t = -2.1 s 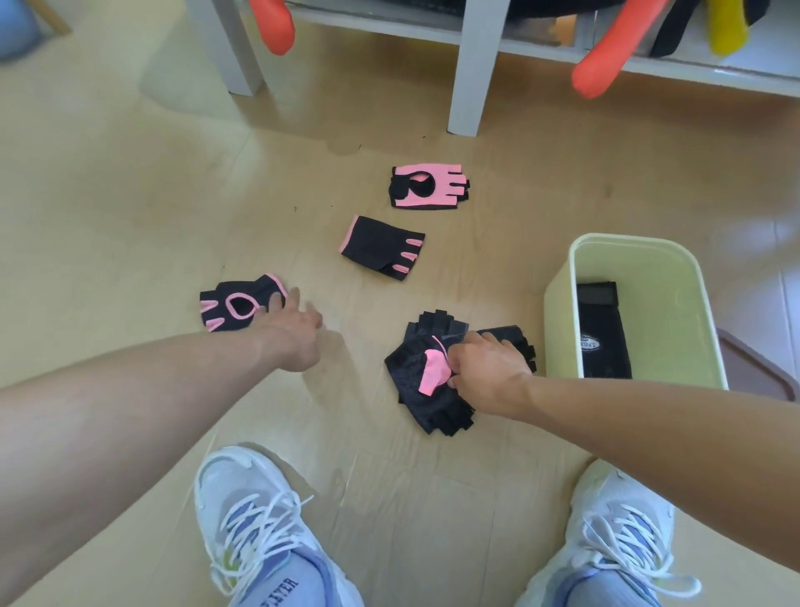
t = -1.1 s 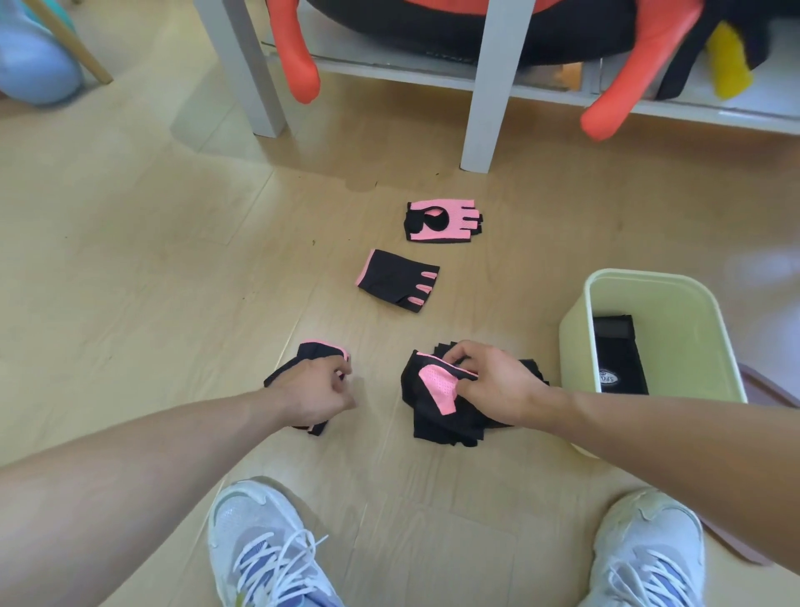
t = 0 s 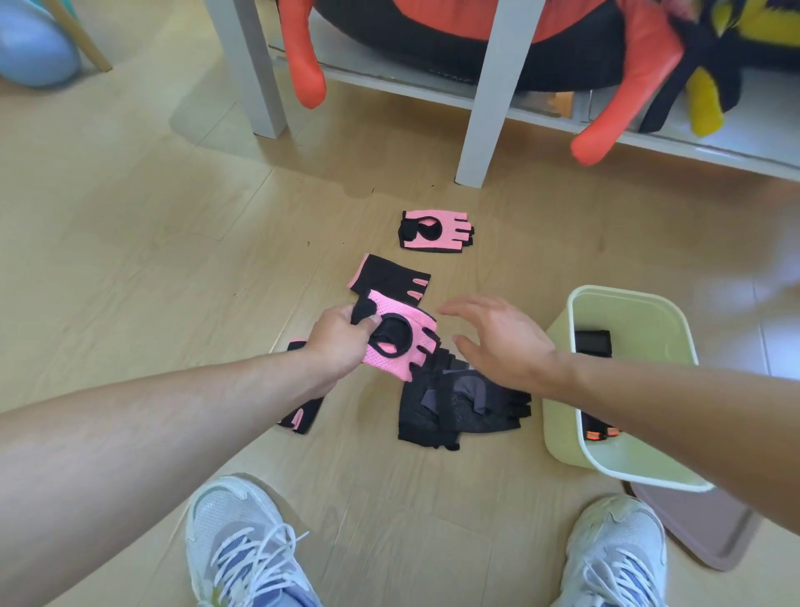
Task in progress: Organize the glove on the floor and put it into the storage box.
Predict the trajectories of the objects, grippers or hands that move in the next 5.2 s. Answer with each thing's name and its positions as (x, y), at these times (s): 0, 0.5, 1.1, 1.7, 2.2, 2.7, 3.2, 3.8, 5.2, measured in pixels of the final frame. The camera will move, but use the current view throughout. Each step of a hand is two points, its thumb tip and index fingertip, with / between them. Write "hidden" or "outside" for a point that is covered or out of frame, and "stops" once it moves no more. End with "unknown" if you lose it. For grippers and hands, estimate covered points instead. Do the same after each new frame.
pink fingerless glove: (395, 334) (364, 332) (370, 269) (363, 295) (414, 334) (478, 399) (462, 415) hidden hidden
pink fingerless glove: (435, 230) (435, 230) (435, 230) (425, 244) (437, 314) (486, 354) (482, 371) (465, 380) (609, 375)
left hand: (376, 314)/(386, 322) (352, 316)/(360, 317) (367, 264)/(360, 256) (338, 284)/(356, 274) (427, 294)/(438, 290) (458, 383)/(458, 347) (467, 376)/(437, 354) (454, 355)/(443, 353) (563, 410)/(594, 332)
right hand: (458, 334)/(438, 306) (484, 312)/(450, 284) (448, 257)/(441, 233) (440, 224)/(435, 231) (442, 341)/(434, 332) (486, 372)/(505, 367) (467, 394)/(484, 371) (485, 371)/(485, 370) (633, 373)/(617, 360)

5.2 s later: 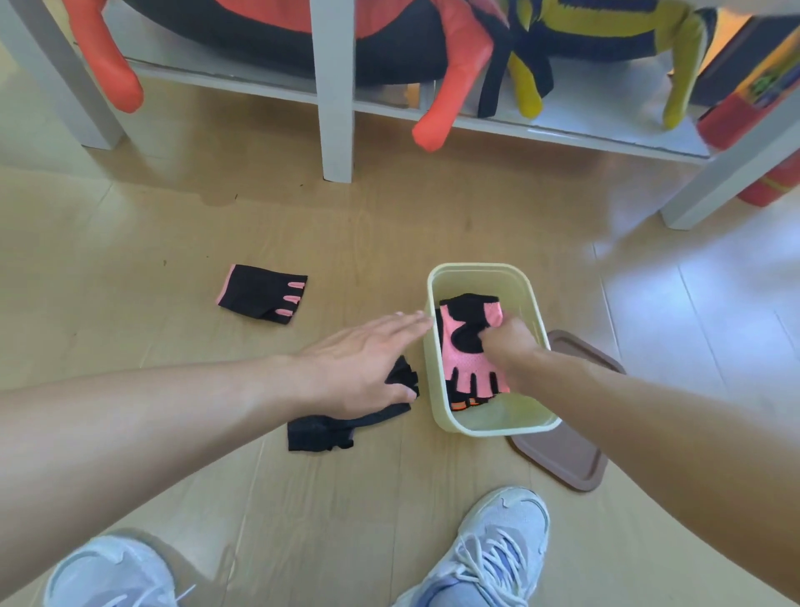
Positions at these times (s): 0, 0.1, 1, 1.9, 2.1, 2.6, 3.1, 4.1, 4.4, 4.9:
pink fingerless glove: (471, 344) (467, 346) (460, 350) (439, 345) stops
black and grey fingerless glove: (319, 433) (319, 433) (319, 433) (321, 400) (322, 402) (306, 395) (289, 383) (296, 386) stops
black and grey fingerless glove: (398, 388) (398, 388) (398, 388) (398, 388) (398, 388) (346, 402) (368, 292) (337, 349) (335, 358) (337, 370)
left hand: (418, 387)/(436, 308) (426, 395)/(452, 323) (418, 429)/(454, 363) (309, 477)/(300, 431) (316, 458)/(305, 431) (312, 400)/(312, 400) (265, 380)/(273, 365) (288, 374)/(323, 336) (303, 326)/(330, 331) (298, 366)/(326, 345)
right hand: (492, 338)/(480, 328) (479, 339)/(473, 331) (460, 371)/(441, 337) (354, 415)/(333, 362) (354, 434)/(343, 383) (335, 395)/(319, 382) (362, 285)/(369, 284) (340, 356)/(341, 329) (341, 369)/(343, 334) (354, 336)/(346, 343)

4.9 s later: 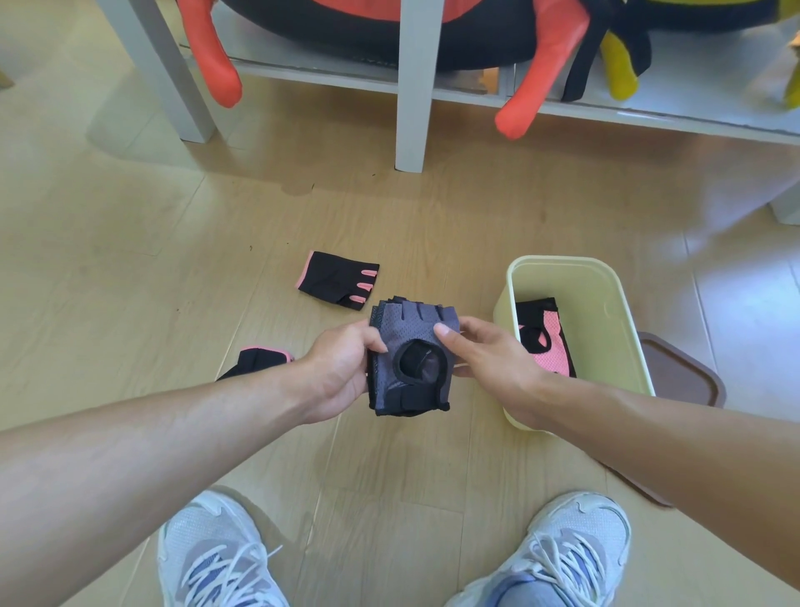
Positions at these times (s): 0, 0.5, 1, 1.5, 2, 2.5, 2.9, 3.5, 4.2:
black glove with pink trim: (259, 364) (259, 364) (259, 364) (259, 364) (259, 364) (259, 364) (259, 364) (259, 364) (290, 428)
black and grey fingerless glove: (414, 357) (412, 354) (450, 347) (566, 317) (552, 335) (547, 329) (551, 325) (542, 339) (542, 339)
left hand: (381, 350)/(406, 332) (401, 326)/(415, 328) (415, 333)/(412, 315) (482, 390)/(508, 320) (482, 408)/(538, 363) (470, 414)/(530, 366) (453, 417)/(510, 367) (300, 399)/(308, 337) (270, 440)/(276, 391)
right hand: (438, 324)/(428, 331) (419, 358)/(417, 343) (453, 329)/(448, 320) (585, 319)/(574, 303) (557, 334)/(544, 327) (530, 370)/(516, 325) (528, 368)/(513, 323) (512, 278)/(490, 275) (369, 326)/(339, 298)

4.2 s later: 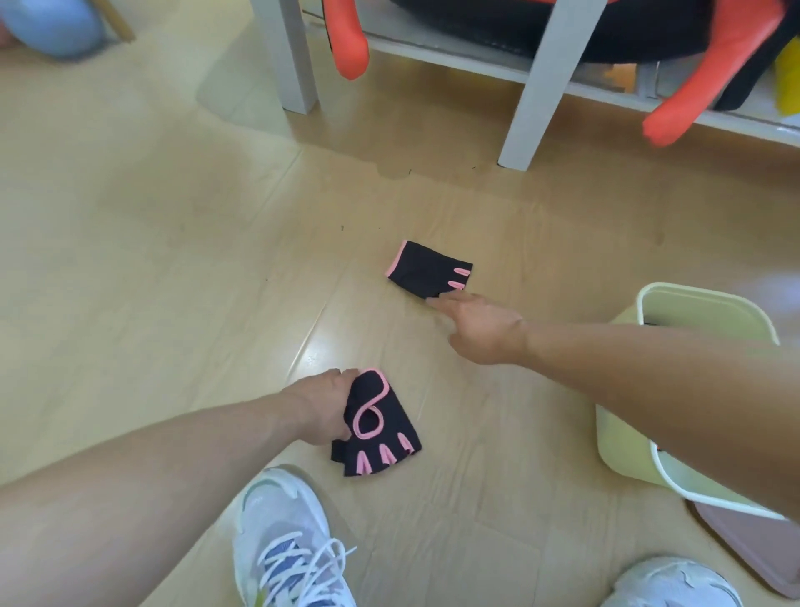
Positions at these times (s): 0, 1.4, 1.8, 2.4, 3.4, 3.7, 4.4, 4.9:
black glove with pink trim: (376, 424) (542, 372) (562, 432) (518, 353) (570, 380) hidden hidden hidden
black glove with pink trim: (429, 270) (551, 338) (556, 402) (548, 403) (555, 424) (563, 377) (580, 410) (689, 381)
left hand: (348, 430)/(354, 380) (487, 317)/(516, 343) (522, 351)/(535, 364) (485, 347)/(501, 356) (520, 425)/(547, 375) (549, 373)/(544, 373) (590, 431)/(587, 410) (634, 472)/(650, 392)
right hand: (464, 331)/(432, 295) (544, 360)/(539, 321) (572, 417)/(534, 388) (576, 411)/(551, 386) (564, 398)/(568, 393) (594, 363)/(574, 351) (590, 383)/(586, 353) (709, 363)/(687, 349)

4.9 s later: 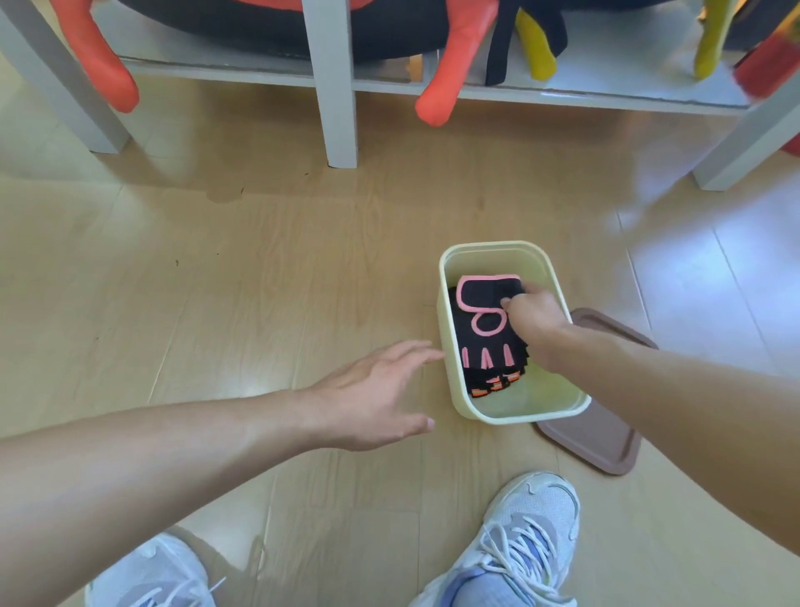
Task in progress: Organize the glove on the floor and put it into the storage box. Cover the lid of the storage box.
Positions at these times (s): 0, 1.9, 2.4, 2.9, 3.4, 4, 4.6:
black glove with pink trim: (489, 325) (329, 337) (329, 337) (329, 337) hidden hidden hidden
pale green storage box: (511, 332) (345, 331) (335, 350) stops
brown plastic lid: (600, 394) hidden (478, 367) (501, 271) (310, 339) (300, 340) (325, 347)
left hand: (438, 419)/(448, 345) (421, 392)/(429, 358) (415, 397)/(429, 340) (406, 340)/(404, 323) (259, 296)/(254, 300) (270, 331)/(258, 328) (321, 413)/(292, 287)

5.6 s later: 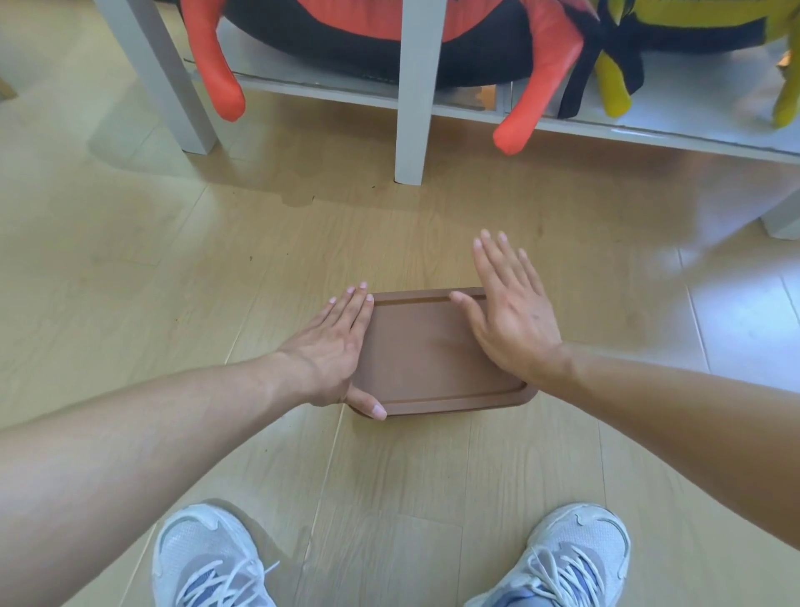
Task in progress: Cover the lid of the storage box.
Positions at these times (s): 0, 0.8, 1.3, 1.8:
left hand: (390, 413)/(367, 293) (352, 297)/(352, 312) (351, 291)/(354, 320) (354, 325)/(356, 363)
right hand: (459, 289)/(485, 239) (521, 305)/(514, 336) (518, 307)/(514, 346) (530, 313)/(518, 349)

